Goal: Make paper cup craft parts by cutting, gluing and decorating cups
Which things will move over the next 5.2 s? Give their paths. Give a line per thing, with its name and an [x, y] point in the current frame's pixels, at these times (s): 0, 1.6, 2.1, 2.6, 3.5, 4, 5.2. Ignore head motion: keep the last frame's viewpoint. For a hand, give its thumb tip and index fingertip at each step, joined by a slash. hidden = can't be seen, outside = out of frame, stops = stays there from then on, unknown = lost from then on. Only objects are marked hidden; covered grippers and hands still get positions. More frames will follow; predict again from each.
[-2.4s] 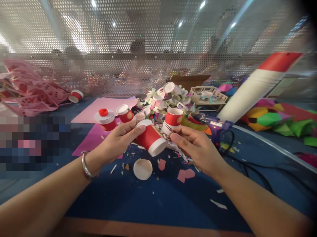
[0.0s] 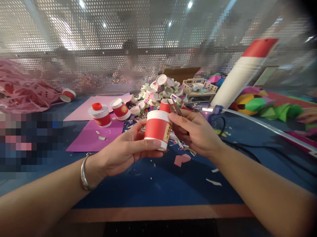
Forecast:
red and white paper cup: [158, 130] [149, 111] [147, 111] [145, 117] [154, 116] [150, 112] [148, 108]
small metal scissors: [175, 107] [174, 116] [171, 117] [168, 118] [175, 112] [173, 111] [152, 125]
left hand: [163, 142]/[161, 125] [146, 121]/[139, 103] [146, 121]/[142, 107] [142, 129]/[140, 105] [148, 128]/[143, 113] [144, 120]/[137, 111] [148, 122]/[134, 108]
right hand: [168, 114]/[170, 121] [164, 122]/[164, 118] [162, 122]/[163, 122] [162, 125]/[164, 128] [166, 118]/[167, 120] [166, 118]/[168, 117] [155, 125]/[156, 136]

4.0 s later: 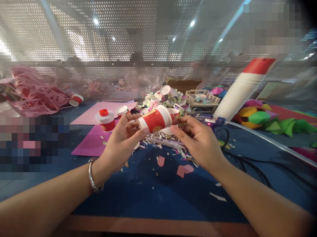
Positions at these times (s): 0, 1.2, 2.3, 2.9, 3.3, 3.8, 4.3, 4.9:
small metal scissors: [177, 121] [157, 133] [156, 134] [159, 134] [159, 132] [156, 133] [154, 136] [156, 136]
left hand: [149, 128]/[143, 119] [153, 130]/[141, 117] [151, 132]/[139, 121] [155, 139]/[146, 126] [153, 130]/[141, 122] [153, 132]/[138, 122] [148, 134]/[138, 122] [152, 135]/[141, 124]
right hand: [170, 127]/[172, 126] [160, 134]/[160, 144] [159, 134]/[162, 145] [162, 132]/[163, 145] [161, 130]/[163, 145] [160, 133]/[164, 146] [157, 134]/[160, 148] [159, 135]/[161, 149]

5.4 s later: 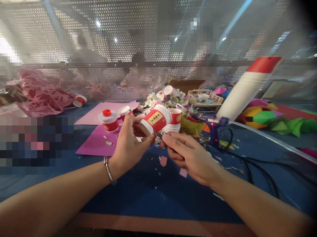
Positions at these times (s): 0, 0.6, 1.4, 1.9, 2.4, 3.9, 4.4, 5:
red and white paper cup: [156, 120] [163, 121] [164, 122] [165, 121] [164, 121] [168, 119] stops
small metal scissors: [159, 136] [167, 137] [166, 137] [167, 137] [165, 137] [166, 134] hidden hidden
left hand: [154, 135]/[142, 124] [161, 140]/[149, 126] [163, 138]/[153, 127] [161, 139]/[156, 123] [158, 127]/[152, 128] [161, 132]/[155, 120] [159, 130]/[159, 116] [160, 134]/[158, 112]
right hand: [162, 134]/[164, 149] [167, 128]/[170, 146] [166, 129]/[167, 145] [166, 130]/[170, 147] [166, 130]/[167, 147] [169, 131]/[169, 148] [167, 135]/[168, 151] [167, 136]/[168, 153]

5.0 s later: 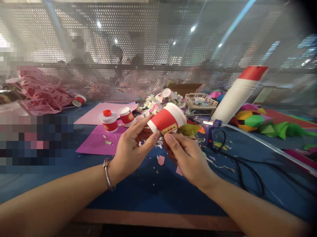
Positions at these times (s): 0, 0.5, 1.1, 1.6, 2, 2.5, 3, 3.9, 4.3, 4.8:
left hand: [159, 134]/[158, 113] [160, 135]/[158, 114] [160, 133]/[156, 115] [158, 129]/[156, 119] [157, 129]/[155, 125] [159, 130]/[153, 123] [161, 138]/[155, 124] [161, 136]/[159, 115] [161, 138]/[156, 116] [160, 133]/[157, 121]

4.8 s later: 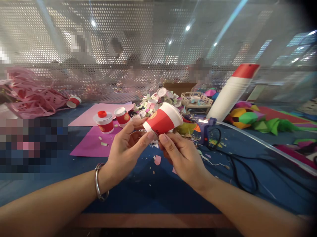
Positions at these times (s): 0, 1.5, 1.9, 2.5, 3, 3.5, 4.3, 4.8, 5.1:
left hand: [154, 133]/[151, 121] [157, 137]/[150, 124] [157, 139]/[150, 125] [155, 132]/[150, 124] [157, 138]/[150, 125] [157, 136]/[150, 124] [155, 132]/[151, 120] [156, 134]/[151, 124] [156, 136]/[150, 127]

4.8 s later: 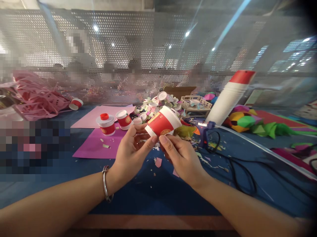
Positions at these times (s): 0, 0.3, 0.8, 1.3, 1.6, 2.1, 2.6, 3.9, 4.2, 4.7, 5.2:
red and white paper cup: [163, 123] [161, 123] [161, 125] [159, 126] [158, 126] [159, 130] [149, 125] stops
small metal scissors: hidden hidden hidden hidden hidden hidden [166, 126] [157, 135] [157, 134] [158, 134] [156, 137]
white paper cup bottom: hidden hidden hidden hidden hidden [151, 136] [146, 131] stops
left hand: [157, 137]/[152, 127] [158, 139]/[151, 130] [158, 141]/[150, 131] [157, 139]/[148, 132] [156, 138]/[147, 132] [157, 141]/[148, 133] [143, 128]/[148, 124] [151, 138]/[151, 126] [144, 129]/[150, 122] [149, 135]/[151, 124] [149, 138]/[153, 123]
right hand: [160, 137]/[163, 153] [161, 137]/[164, 154] [160, 138]/[164, 154] [159, 137]/[161, 154] [158, 136]/[160, 153] [159, 134]/[162, 152] [172, 126]/[170, 140] [159, 137]/[161, 142] [158, 140]/[158, 139] [162, 135]/[160, 139] [158, 139]/[160, 147]

